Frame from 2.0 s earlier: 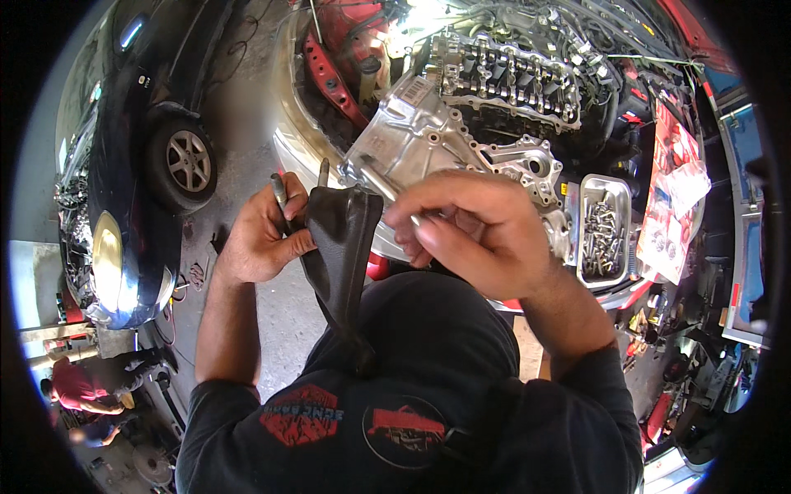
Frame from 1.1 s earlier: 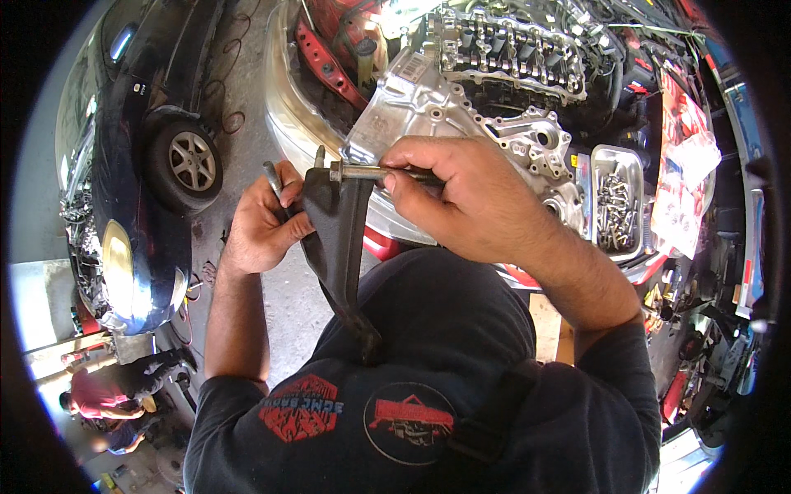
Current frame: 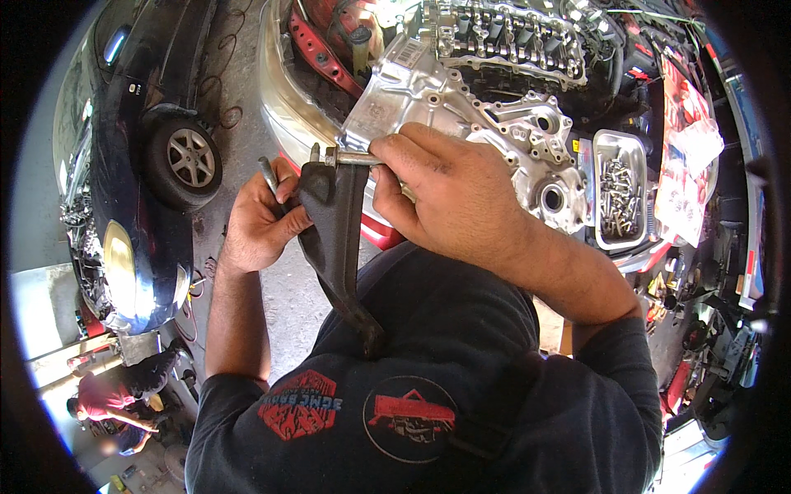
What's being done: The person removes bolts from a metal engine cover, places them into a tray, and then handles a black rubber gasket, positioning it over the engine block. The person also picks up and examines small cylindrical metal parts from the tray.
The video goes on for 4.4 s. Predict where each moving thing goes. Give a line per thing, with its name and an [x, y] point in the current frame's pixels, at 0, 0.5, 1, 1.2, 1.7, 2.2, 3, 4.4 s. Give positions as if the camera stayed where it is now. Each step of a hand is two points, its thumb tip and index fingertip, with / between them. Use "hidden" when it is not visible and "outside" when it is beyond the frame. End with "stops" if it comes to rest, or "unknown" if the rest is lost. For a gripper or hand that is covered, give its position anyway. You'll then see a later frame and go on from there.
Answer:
black triangular metal bracket: [332, 228] [333, 227] [228, 197] [208, 186] [229, 110] [215, 107] [331, 105] [434, 140]
long silver bolt: [360, 158] [360, 155] [413, 167] [397, 192] [358, 108] [345, 104] [530, 188] [517, 195]
long silver bolt: [271, 179] [273, 179] [270, 134] [263, 131] hidden hidden hidden hidden
left hand: [319, 216]/[282, 200] [319, 211]/[288, 196] [228, 210]/[236, 142] [204, 173]/[222, 135] [245, 122]/[250, 99] [232, 115]/[235, 92] [278, 86]/[267, 85] [404, 113]/[379, 105]
right hand: [381, 186]/[398, 170] [381, 178]/[396, 163] [421, 179]/[418, 182] [406, 198]/[405, 200] [362, 116]/[344, 136] [349, 118]/[328, 142] [524, 193]/[515, 199] [518, 208]/[506, 210]

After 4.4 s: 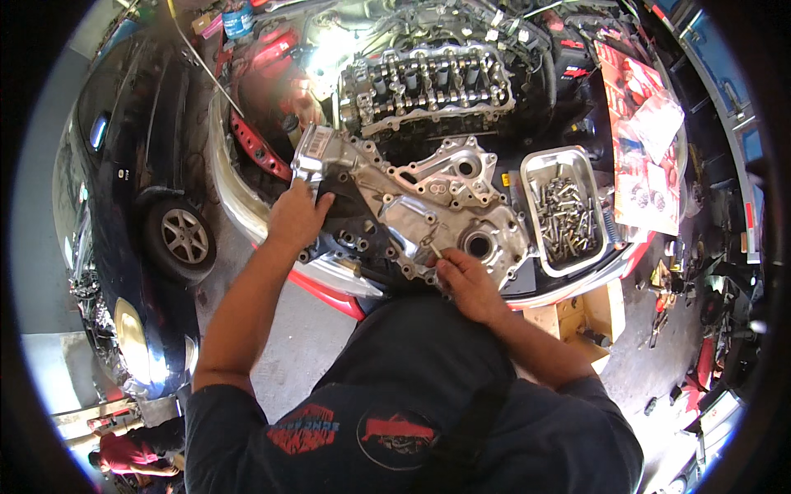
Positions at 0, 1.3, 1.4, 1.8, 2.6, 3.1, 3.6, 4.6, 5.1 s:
long silver bolt: [436, 252] [410, 235] [417, 235] [473, 251] hidden hidden [578, 188] stops
long silver bolt: hidden [378, 232] [406, 254] [468, 283] [443, 240] [514, 159] [552, 160] [561, 179] [567, 195]
left hand: [326, 198]/[305, 194] [391, 252]/[396, 239] [396, 257]/[406, 246] [440, 280]/[460, 265] [454, 246]/[453, 236] [521, 168]/[509, 161] [548, 165]/[553, 156] [558, 182]/[554, 171] [558, 186]/[567, 184]
right hand: [440, 264]/[433, 266] [420, 253]/[416, 253] [424, 251]/[414, 257] [461, 267]/[453, 256] [530, 191]/[542, 174] [526, 223]/[526, 208] [566, 214]/[573, 198] [578, 239]/[588, 223] [585, 246]/[595, 232]

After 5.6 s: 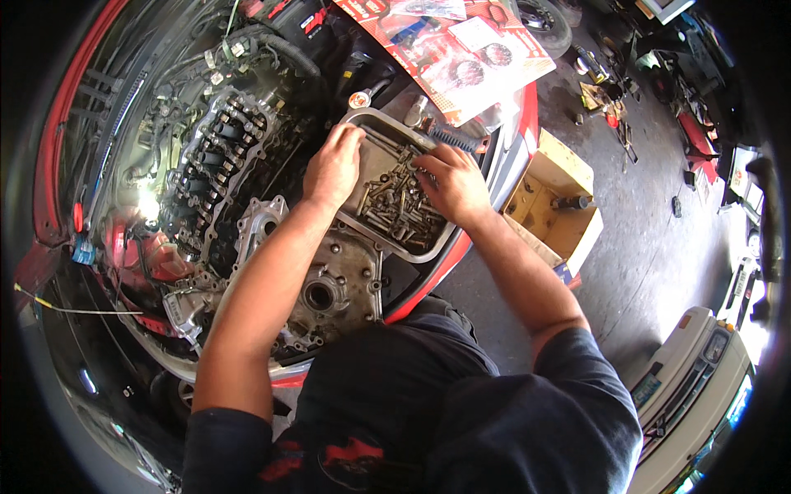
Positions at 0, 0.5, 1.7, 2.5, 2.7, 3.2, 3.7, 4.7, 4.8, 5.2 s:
black triangular metal bracket: [221, 347] [221, 347] [221, 347] [221, 347] [221, 347] [238, 345] stops
left hand: [357, 146]/[361, 136] [306, 404]/[317, 401] [284, 341]/[278, 322] [259, 353]/[249, 338] [202, 356]/[199, 348] [254, 384]/[233, 371] [251, 379]/[237, 372] [250, 379]/[235, 373] stops
right hand: [422, 179]/[418, 164] [404, 171]/[400, 159] [376, 399]/[389, 379] [377, 392]/[390, 368] [331, 371]/[324, 350] [292, 337]/[283, 320] [293, 339]/[283, 324] [328, 351]/[319, 341] [334, 356]/[327, 345] [288, 345]/[289, 327]

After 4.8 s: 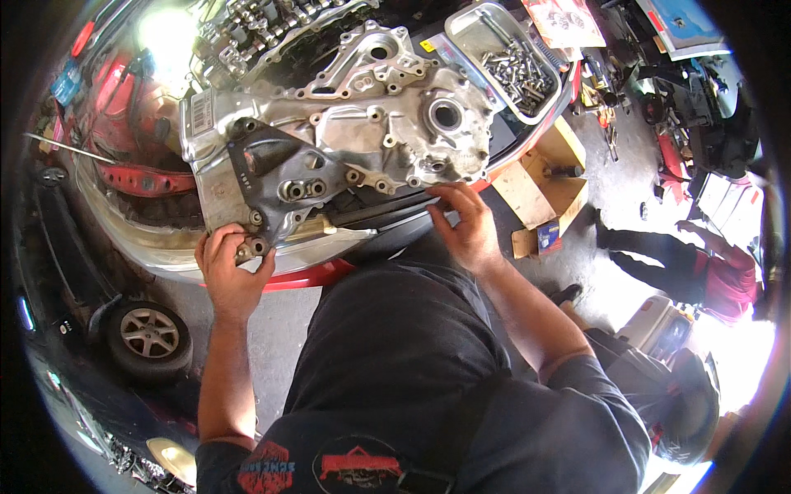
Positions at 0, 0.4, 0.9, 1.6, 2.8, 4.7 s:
short dark-headed bolt: hidden hidden hidden hidden [520, 100] [365, 145]
left hand: [266, 255]/[248, 240] [262, 258]/[244, 243] [263, 258]/[246, 244] [250, 262]/[232, 244] [462, 259]/[468, 259] [370, 165]/[359, 155]
right hand: [426, 207]/[424, 188] [353, 195]/[357, 172] [354, 192]/[358, 174] [421, 189]/[415, 162] [523, 107]/[517, 101] [364, 146]/[366, 141]

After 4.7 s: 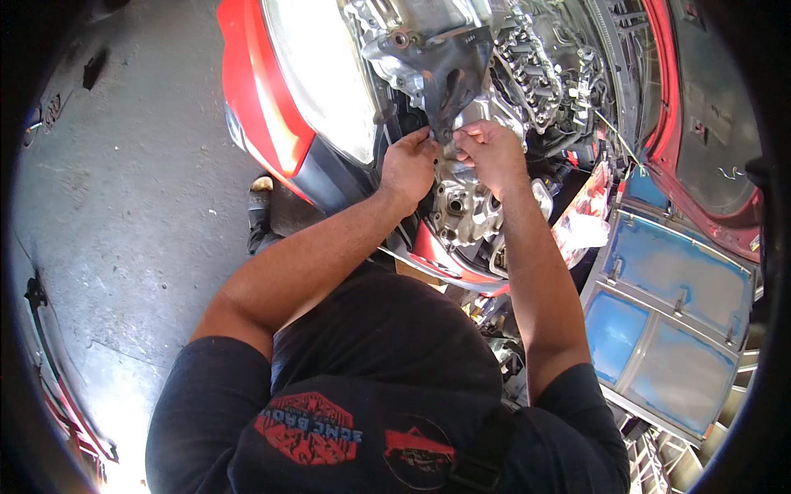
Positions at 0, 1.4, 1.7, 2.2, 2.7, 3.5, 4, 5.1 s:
short dark-headed bolt: [455, 136] [487, 131] [483, 130] [517, 158] [538, 306] [472, 293] [477, 285] [469, 309]
left hand: [436, 144]/[428, 131] [453, 207]/[454, 184] [454, 205]/[457, 182] [427, 192]/[429, 168] [423, 229]/[431, 220] [511, 219]/[516, 216] [516, 224]/[520, 223] [502, 232]/[503, 224]
right hand: [456, 136]/[457, 136] [481, 140]/[490, 125] [479, 140]/[485, 125] [527, 168]/[534, 156] [546, 313]/[546, 304] [476, 291]/[469, 286] [483, 282]/[476, 276] [475, 306]/[469, 300]

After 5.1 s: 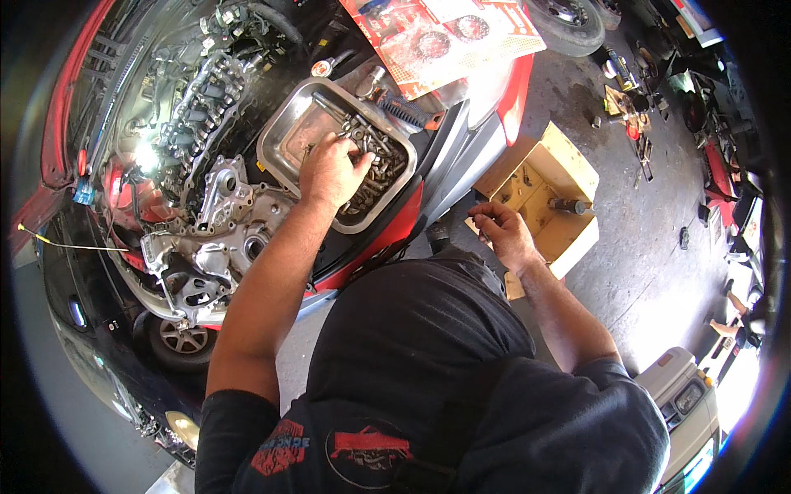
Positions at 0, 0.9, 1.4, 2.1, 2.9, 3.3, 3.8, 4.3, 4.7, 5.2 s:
short dark-headed bolt: [477, 226] [411, 196] [393, 214] [402, 215] [395, 239] [345, 288] hidden hidden hidden hidden
short silver bolt: hidden [362, 207] [383, 222] [390, 221] [325, 278] [323, 309] [263, 318] [231, 270] [228, 269] [226, 262]
left hand: [363, 156]/[353, 153] [351, 201]/[366, 199] [374, 222]/[382, 209] [379, 218]/[391, 206] [316, 277]/[323, 271] [317, 312]/[326, 303] [267, 319]/[274, 302] [243, 278]/[248, 262] [244, 282]/[245, 263] [252, 300]/[238, 292]
right hand: [476, 216]/[470, 214] [424, 189]/[414, 168] [406, 206]/[390, 175] [413, 202]/[399, 175] [395, 240]/[391, 228] [357, 298]/[341, 283] [261, 312]/[257, 304] [226, 270]/[232, 262] [220, 272]/[226, 262] [220, 265]/[221, 259]

